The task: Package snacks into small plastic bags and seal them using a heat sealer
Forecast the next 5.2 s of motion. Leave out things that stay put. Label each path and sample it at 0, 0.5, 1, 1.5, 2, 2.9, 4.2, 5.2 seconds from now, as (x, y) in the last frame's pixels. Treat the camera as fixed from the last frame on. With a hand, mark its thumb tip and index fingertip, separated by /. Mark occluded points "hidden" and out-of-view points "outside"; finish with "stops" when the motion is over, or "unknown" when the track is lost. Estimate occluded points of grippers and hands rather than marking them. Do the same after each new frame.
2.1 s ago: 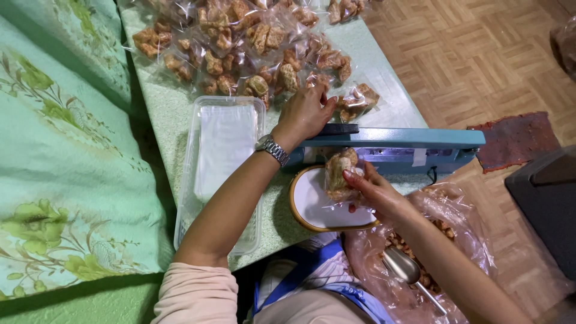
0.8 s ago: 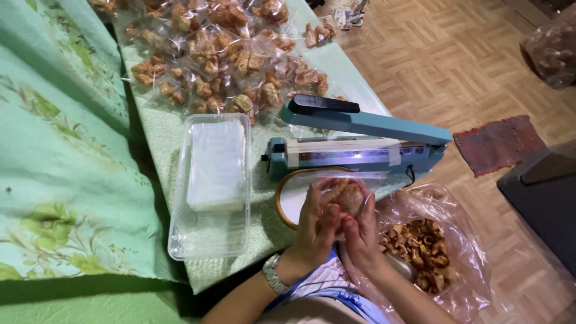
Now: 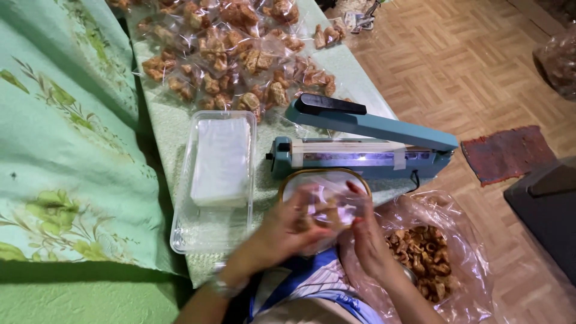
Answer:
small clear bag of snacks: (329, 211) (233, 40) hidden hidden hidden hidden hidden hidden
small clear bag of snacks: hidden hidden hidden hidden (212, 155) (373, 232) (360, 230) (360, 226)
metal scoop: (408, 274) (408, 274) (408, 274) (408, 274) (408, 274) (408, 274) (414, 233) (392, 246)
left hand: (323, 232)/(324, 180) (224, 13)/outside (246, 124)/(242, 105) (208, 205)/(206, 192) (209, 196)/(205, 197) (377, 264)/(380, 247) (366, 253)/(365, 247) (366, 249)/(368, 246)
right hand: (357, 219)/(347, 186) (340, 229)/(336, 211) (362, 224)/(357, 213) (252, 208)/(247, 201) (231, 191)/(229, 189) (411, 231)/(428, 215) (418, 251)/(423, 241) (400, 270)/(404, 260)

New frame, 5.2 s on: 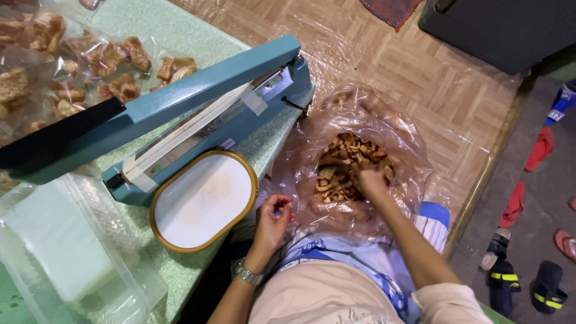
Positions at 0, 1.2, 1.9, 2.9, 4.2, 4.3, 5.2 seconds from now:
small clear bag of snacks: (275, 189) (300, 180) (348, 178) (356, 177) (347, 176) (348, 176) (349, 205)
metal scoop: (340, 167) (347, 178) (370, 177) (378, 175) (403, 185) (397, 183) hidden
left hand: (292, 207)/(292, 202) (307, 194)/(311, 189) (344, 180)/(347, 173) (350, 175)/(351, 172) (332, 170)/(334, 166) (332, 168)/(333, 166) (346, 225)/(354, 180)
right hand: (356, 184)/(356, 173) (367, 195)/(364, 185) (381, 203)/(385, 191) (402, 185)/(398, 181) (428, 211)/(426, 197) (417, 205)/(414, 194) (341, 182)/(355, 181)

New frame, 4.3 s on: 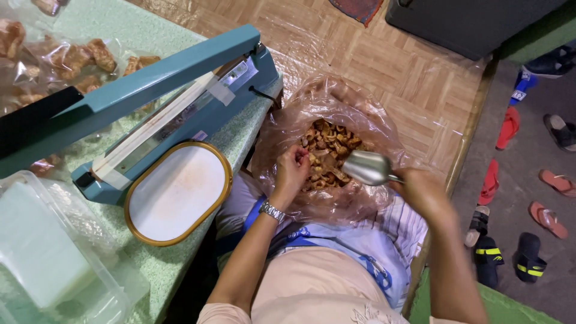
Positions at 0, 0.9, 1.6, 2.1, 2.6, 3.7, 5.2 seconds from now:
small clear bag of snacks: (323, 166) (320, 189) (303, 164) (154, 193) (145, 182) (113, 203) (161, 172)
metal scoop: (370, 168) hidden hidden (311, 177) stops
left hand: (307, 159)/(308, 156) (316, 210)/(325, 167) (279, 202)/(246, 135) (101, 240)/(113, 171) (89, 232)/(100, 176) (78, 212)/(74, 201) (104, 153)/(115, 144)
right hand: (391, 188)/(389, 178) (308, 168)/(322, 166) (299, 189)/(324, 147) (192, 210)/(174, 151) (195, 154)/(153, 152) (132, 185)/(113, 175) (157, 124)/(160, 123)

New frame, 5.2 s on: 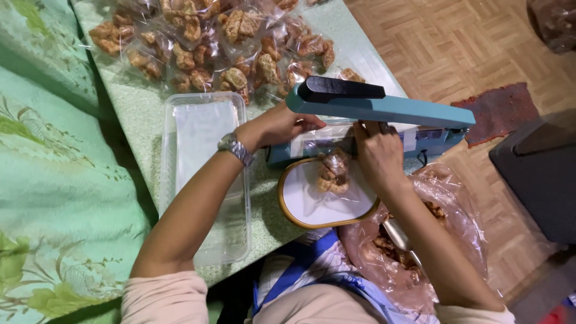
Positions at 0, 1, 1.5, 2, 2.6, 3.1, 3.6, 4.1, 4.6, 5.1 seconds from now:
small clear bag of snacks: (333, 171) (331, 178) (330, 179) (332, 175) (330, 170) (328, 177) (301, 206) (319, 205) (341, 203) (346, 194)
teal heat sealer with black handle: (374, 126) (368, 141) (372, 141) (371, 141) (369, 141) (373, 138) stops
left hand: (312, 131)/(319, 129) (303, 107)/(305, 113) (323, 94)/(304, 105) (323, 94)/(306, 101) (326, 94)/(307, 101) (370, 56)/outside (233, 233)/(223, 198) (330, 231)/(305, 176) (336, 218)/(325, 170) (339, 216)/(329, 220)
right hand: (359, 137)/(359, 136) (311, 68)/(324, 37) (359, 172)/(350, 174) (335, 164)/(333, 168) (334, 163)/(330, 166) (333, 201)/(328, 175) (316, 212)/(312, 195) (336, 212)/(336, 169) (379, 207)/(378, 204) (339, 223)/(366, 225)

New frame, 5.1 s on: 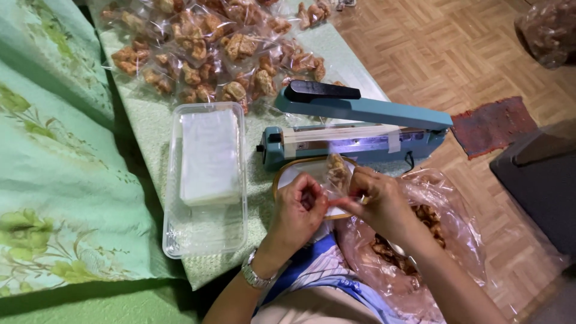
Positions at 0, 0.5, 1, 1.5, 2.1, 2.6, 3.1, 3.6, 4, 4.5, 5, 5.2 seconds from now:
small clear bag of snacks: (337, 176) (343, 195) (345, 186) (346, 190) (342, 173) (338, 178) (335, 180) (336, 186) (337, 189) (325, 181) (328, 169) (329, 167)
left hand: (331, 195)/(323, 200) (367, 223)/(321, 170) (338, 193)/(332, 154) (361, 219)/(358, 174) (338, 190)/(330, 145) (330, 181)/(332, 150) (329, 169)/(332, 166) (338, 168)/(333, 169) (331, 172)/(316, 177) (307, 141)/(299, 135) (307, 126)/(296, 125) (305, 129)/(311, 118)
right hand: (332, 203)/(356, 204) (380, 184)/(376, 179) (380, 184)/(386, 177) (354, 235)/(372, 153) (322, 205)/(354, 157) (360, 176)/(346, 154) (345, 188)/(348, 162) (345, 180)/(347, 168) (379, 177)/(381, 178) (341, 139)/(345, 144) (340, 129)/(342, 131) (341, 129)/(342, 127)

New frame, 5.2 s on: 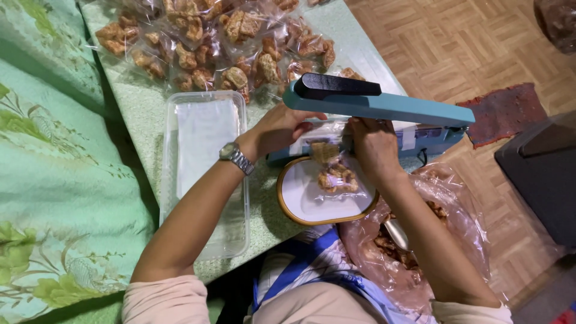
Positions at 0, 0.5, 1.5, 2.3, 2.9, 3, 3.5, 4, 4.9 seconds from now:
small clear bag of snacks: (334, 168) (336, 171) (336, 178) (335, 168) (332, 167) (331, 167) (330, 169) (332, 169) (330, 189)
teal heat sealer with black handle: (373, 124) (373, 124) (371, 142) (367, 138) (368, 140) (368, 140) (369, 141) (369, 141) (377, 148)
left hand: (310, 128)/(318, 116) (318, 114)/(326, 120) (308, 114)/(308, 116) (320, 99)/(306, 108) (321, 99)/(306, 109) (321, 99)/(306, 109) (324, 100)/(309, 110) (327, 100)/(312, 110) (343, 225)/(308, 184)
right hand: (349, 128)/(351, 127) (393, 65)/(384, 64) (316, 73)/(312, 41) (361, 172)/(348, 161) (339, 168)/(338, 161) (339, 169)/(337, 162) (338, 170)/(337, 162) (338, 162)/(343, 158) (332, 220)/(336, 181)

